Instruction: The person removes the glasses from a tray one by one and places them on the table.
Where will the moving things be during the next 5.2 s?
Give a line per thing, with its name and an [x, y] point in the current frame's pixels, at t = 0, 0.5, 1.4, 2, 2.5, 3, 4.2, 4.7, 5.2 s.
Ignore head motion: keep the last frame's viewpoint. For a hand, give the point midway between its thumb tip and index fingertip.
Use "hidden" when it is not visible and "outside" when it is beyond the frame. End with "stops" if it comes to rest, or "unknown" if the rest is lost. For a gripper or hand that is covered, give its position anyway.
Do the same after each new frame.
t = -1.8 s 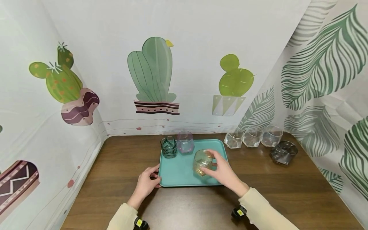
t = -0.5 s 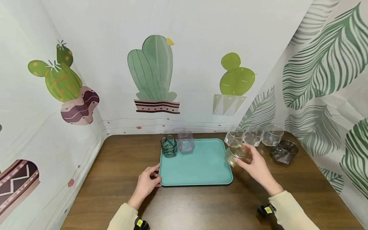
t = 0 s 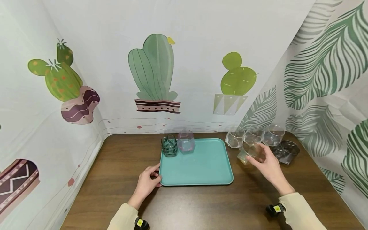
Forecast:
amber faceted glass: [250, 153] [260, 152] [264, 151] stops
right hand: [254, 150] [263, 149] [269, 149] [270, 149] [270, 144] [247, 145] [199, 141] [190, 139] [188, 137]

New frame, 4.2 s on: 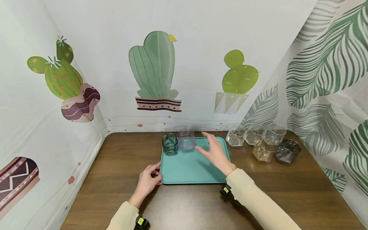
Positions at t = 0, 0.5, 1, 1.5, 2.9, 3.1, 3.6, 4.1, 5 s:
purple faceted glass: [187, 139] [187, 139] [187, 139] [189, 140] [209, 148] [215, 149] [232, 151] [240, 150] [242, 152]
right hand: [200, 140] [191, 138] [189, 136] [190, 137] [212, 146] [218, 147] [236, 148] [244, 148] [248, 149]

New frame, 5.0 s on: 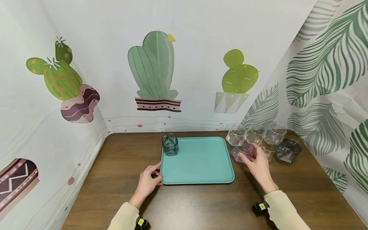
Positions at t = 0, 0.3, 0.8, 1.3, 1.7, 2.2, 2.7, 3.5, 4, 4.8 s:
dark green twisted glass: [170, 144] [170, 144] [170, 144] [170, 144] [170, 144] [170, 144] [170, 144] [170, 143] [171, 145] [184, 154]
right hand: [248, 149] [249, 149] [254, 148] [234, 144] [207, 145] [185, 144] [174, 141] [170, 141] [172, 144] [184, 153]

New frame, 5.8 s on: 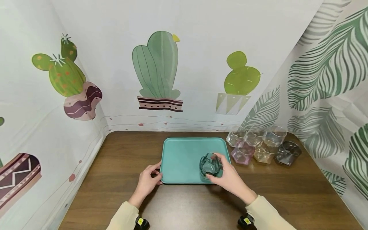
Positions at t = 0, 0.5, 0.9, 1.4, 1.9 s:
dark green twisted glass: [210, 165] [235, 171] [249, 175] stops
right hand: [211, 165] [237, 171] [252, 173] [255, 174] [255, 172]

